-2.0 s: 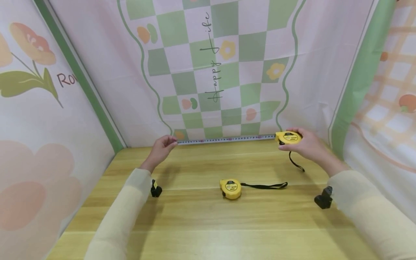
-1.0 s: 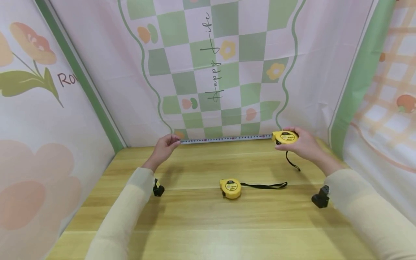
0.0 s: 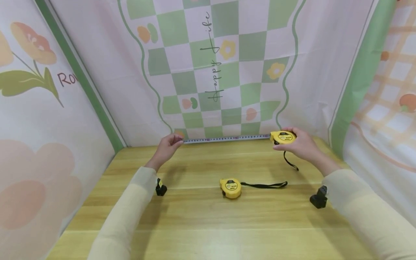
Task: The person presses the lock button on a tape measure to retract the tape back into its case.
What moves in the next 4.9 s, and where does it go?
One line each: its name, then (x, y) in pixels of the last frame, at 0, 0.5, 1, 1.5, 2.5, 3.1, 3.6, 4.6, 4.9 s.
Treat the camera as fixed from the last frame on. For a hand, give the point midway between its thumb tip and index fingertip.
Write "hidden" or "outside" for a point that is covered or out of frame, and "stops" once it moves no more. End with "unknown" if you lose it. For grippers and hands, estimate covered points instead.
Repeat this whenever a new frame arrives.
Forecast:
yellow tape measure with black strap: (283, 138) (281, 138) (279, 139) (279, 138) (277, 140) (275, 140) (275, 140) stops
left hand: (192, 140) (193, 141) (194, 141) (196, 141) (200, 142) (201, 142) (202, 143) (205, 144) (206, 143)
right hand: (286, 138) (285, 138) (282, 138) (282, 138) (280, 139) (279, 139) (278, 140) (275, 141) (274, 141)

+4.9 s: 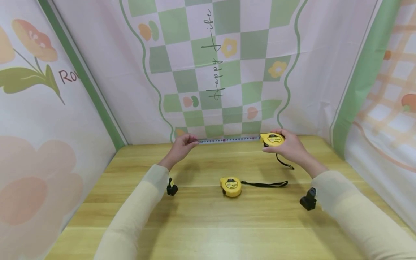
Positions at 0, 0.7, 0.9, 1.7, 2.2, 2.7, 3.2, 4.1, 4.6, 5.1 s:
yellow tape measure with black strap: (273, 140) (271, 140) (271, 140) (268, 141) (266, 141) (265, 142) (263, 142) (261, 142) stops
left hand: (207, 142) (208, 142) (208, 142) (210, 143) (211, 143) (212, 143) (214, 143) (218, 143) stops

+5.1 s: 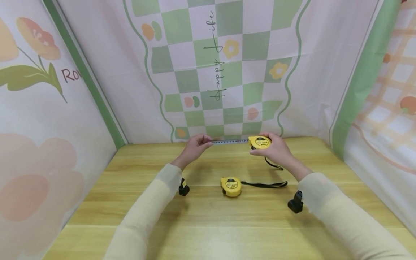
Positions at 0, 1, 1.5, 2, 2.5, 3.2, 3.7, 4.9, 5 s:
yellow tape measure with black strap: (260, 143) (258, 143) (256, 143) (255, 144) (254, 144) (252, 144) (251, 144) stops
left hand: (221, 143) (224, 143) (225, 143) (227, 143) (229, 143) (231, 143) (233, 143) (236, 143) (237, 144)
right hand: (263, 143) (261, 144) (259, 143) (258, 144) (257, 144) (255, 144) (254, 144) (251, 145) (250, 145)

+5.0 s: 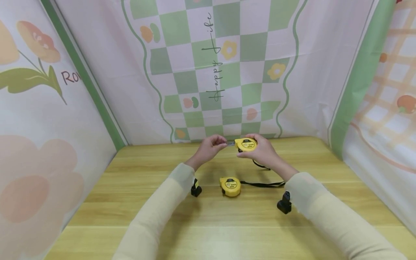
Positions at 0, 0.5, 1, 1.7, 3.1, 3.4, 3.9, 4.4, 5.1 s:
yellow tape measure with black strap: (246, 145) (245, 145) (245, 146) (244, 146) (238, 149) (237, 149) (235, 151) (234, 153) (230, 158)
left hand: (236, 144) (237, 144) (239, 144) (241, 144) (240, 149) (240, 149) (239, 151) (238, 153) (234, 158)
right hand: (249, 145) (248, 145) (247, 146) (247, 146) (242, 149) (240, 150) (240, 151) (239, 153) (235, 160)

